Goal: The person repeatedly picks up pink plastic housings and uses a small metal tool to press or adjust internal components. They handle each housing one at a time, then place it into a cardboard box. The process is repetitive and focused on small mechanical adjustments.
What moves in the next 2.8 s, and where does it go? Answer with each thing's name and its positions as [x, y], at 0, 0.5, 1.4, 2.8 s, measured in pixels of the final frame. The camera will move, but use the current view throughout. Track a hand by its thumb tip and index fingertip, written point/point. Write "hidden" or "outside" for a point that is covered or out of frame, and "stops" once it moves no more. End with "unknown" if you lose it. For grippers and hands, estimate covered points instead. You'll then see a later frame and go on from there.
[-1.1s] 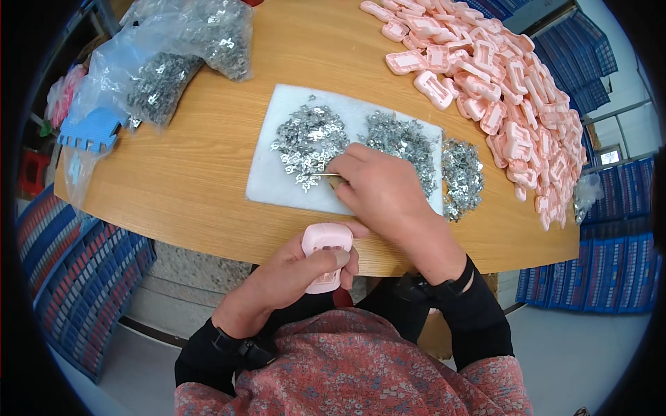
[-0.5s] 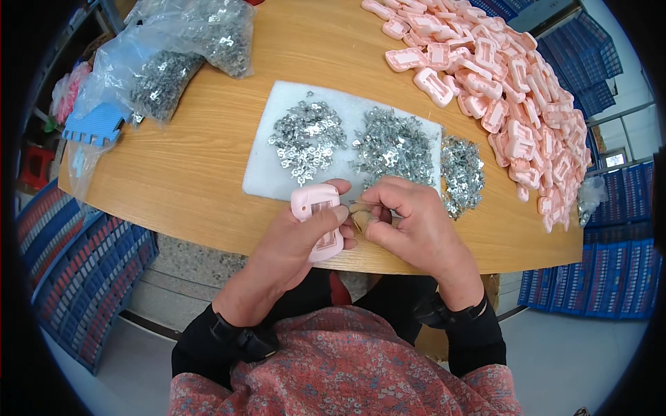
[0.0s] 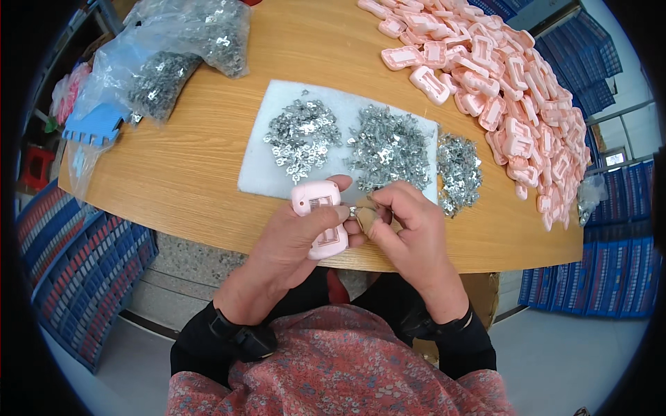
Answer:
pink plastic housing: [319, 219] [320, 212] [332, 228] [334, 250]
thin metal hand tool: [379, 207] [388, 207] hidden [400, 217]
small metal contact clip: [353, 211] [358, 209] hidden [356, 233]
left hand: [342, 209]/[346, 185] [349, 205]/[343, 175] [313, 180]/[355, 198] [349, 235]/[371, 225]
right hand: [367, 218]/[373, 205] [370, 221]/[374, 204] [371, 222]/[368, 196] [370, 233]/[367, 212]

